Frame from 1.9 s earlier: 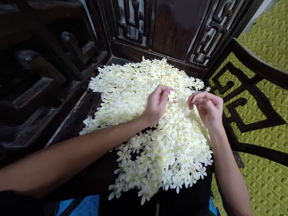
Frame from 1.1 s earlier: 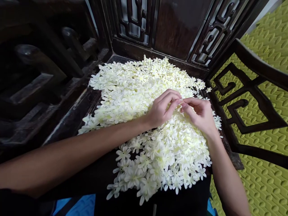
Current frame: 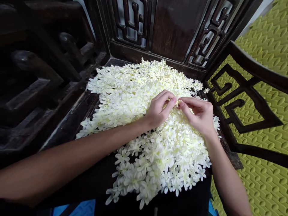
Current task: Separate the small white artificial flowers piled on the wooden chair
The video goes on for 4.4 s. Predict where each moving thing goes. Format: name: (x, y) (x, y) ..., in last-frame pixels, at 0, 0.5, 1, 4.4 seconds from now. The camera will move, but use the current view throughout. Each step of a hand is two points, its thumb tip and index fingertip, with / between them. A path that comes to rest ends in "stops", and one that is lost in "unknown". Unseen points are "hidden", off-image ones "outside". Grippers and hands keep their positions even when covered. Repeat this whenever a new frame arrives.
left hand: (176, 101)/(176, 104) (175, 101)/(172, 102) (178, 104)/(179, 99) (178, 100)/(176, 100)
right hand: (180, 106)/(176, 103) (184, 102)/(185, 99) (182, 104)/(186, 98) (183, 102)/(190, 101)

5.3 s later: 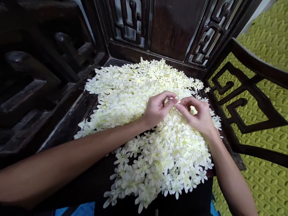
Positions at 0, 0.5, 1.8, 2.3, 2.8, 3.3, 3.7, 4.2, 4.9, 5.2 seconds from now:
small white artificial flower: (177, 101) (179, 99) (180, 103) (180, 103) (180, 104) (179, 102) (181, 101) (183, 98) (179, 102) (179, 102)
left hand: (178, 102)/(177, 99) (179, 104)/(178, 99) (179, 101)/(175, 99) (182, 105)/(179, 104) (179, 102)/(178, 104) (179, 103)/(177, 105) (178, 101)/(176, 104) (179, 102)/(176, 103) (178, 100)/(173, 104) (178, 100)/(173, 105)
right hand: (175, 110)/(178, 108) (182, 103)/(182, 105) (180, 110)/(181, 107) (179, 111)/(180, 107) (181, 109)/(182, 107) (178, 109)/(180, 107) (182, 104)/(183, 106) (188, 101)/(188, 102) (182, 109)/(181, 104) (182, 109)/(181, 104)

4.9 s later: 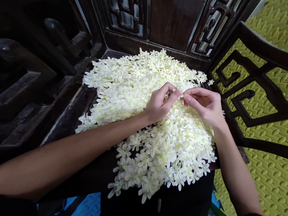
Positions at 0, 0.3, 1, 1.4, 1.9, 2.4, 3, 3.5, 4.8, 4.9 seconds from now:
left hand: (180, 92)/(175, 97) (180, 92)/(175, 98) (179, 92)/(176, 99) (182, 95)/(178, 100) (179, 95)/(175, 102) (178, 93)/(170, 104) (183, 100)/(180, 94) (178, 96)/(181, 98) (180, 96)/(178, 97) (180, 95)/(178, 95)
right hand: (184, 101)/(183, 96) (184, 102)/(184, 96) (180, 102)/(178, 97) (179, 104)/(178, 101) (181, 102)/(180, 101) (179, 105)/(179, 102) (181, 102)/(185, 102) (185, 98)/(187, 101) (179, 103)/(182, 105) (181, 101)/(181, 101)

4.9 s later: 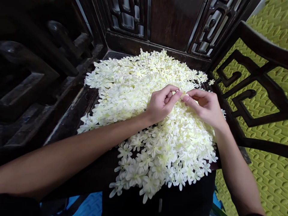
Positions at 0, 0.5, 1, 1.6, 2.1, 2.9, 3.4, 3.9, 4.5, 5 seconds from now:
small white artificial flower: (182, 94) (184, 95) (183, 95) (183, 96) (184, 96) (184, 96) (184, 96) (178, 99) hidden hidden
left hand: (180, 95)/(179, 95) (182, 98)/(181, 96) (182, 99)/(182, 97) (182, 98)/(182, 98) (183, 99)/(182, 99) (182, 100)/(181, 100) (182, 99)/(181, 101) (176, 102)/(179, 95) (167, 101)/(175, 90) (173, 91)/(175, 82)

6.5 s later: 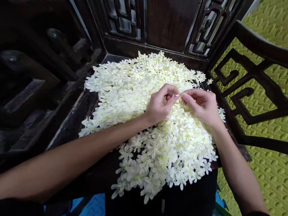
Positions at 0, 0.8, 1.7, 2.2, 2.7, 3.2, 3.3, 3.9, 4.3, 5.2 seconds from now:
small white artificial flower: (179, 95) (177, 93) (181, 93) (181, 94) (181, 94) (181, 94) (181, 94) (182, 94) (182, 95) (184, 98)
left hand: (178, 99)/(178, 95) (178, 97)/(178, 89) (180, 97)/(180, 91) (179, 97)/(180, 92) (180, 97)/(180, 92) (180, 97)/(180, 91) (180, 97)/(180, 92) (181, 100)/(179, 98) (182, 101)/(181, 98) (175, 92)/(176, 95)
right hand: (181, 99)/(179, 98) (180, 99)/(180, 95) (182, 101)/(185, 91) (181, 104)/(184, 92) (182, 104)/(184, 93) (182, 104)/(184, 93) (182, 104)/(184, 93) (181, 104)/(184, 94) (181, 103)/(184, 94) (188, 101)/(186, 97)

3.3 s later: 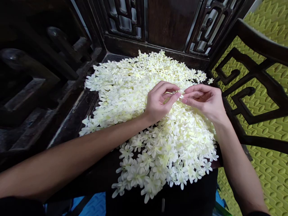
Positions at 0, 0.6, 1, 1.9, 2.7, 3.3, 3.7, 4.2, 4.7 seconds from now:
small white artificial flower: (181, 93) (182, 93) (182, 95) (185, 98) (185, 99) hidden hidden hidden hidden
left hand: (181, 96)/(180, 91) (182, 99)/(180, 97) (183, 100)/(181, 97) (175, 91)/(177, 95) (178, 93)/(178, 98) stops
right hand: (182, 103)/(185, 93) (182, 104)/(185, 93) (182, 103)/(185, 93) (189, 101)/(187, 96) (189, 99)/(185, 98) (187, 97)/(182, 96) (183, 98)/(180, 94) (187, 94)/(185, 92) (189, 92)/(186, 91)

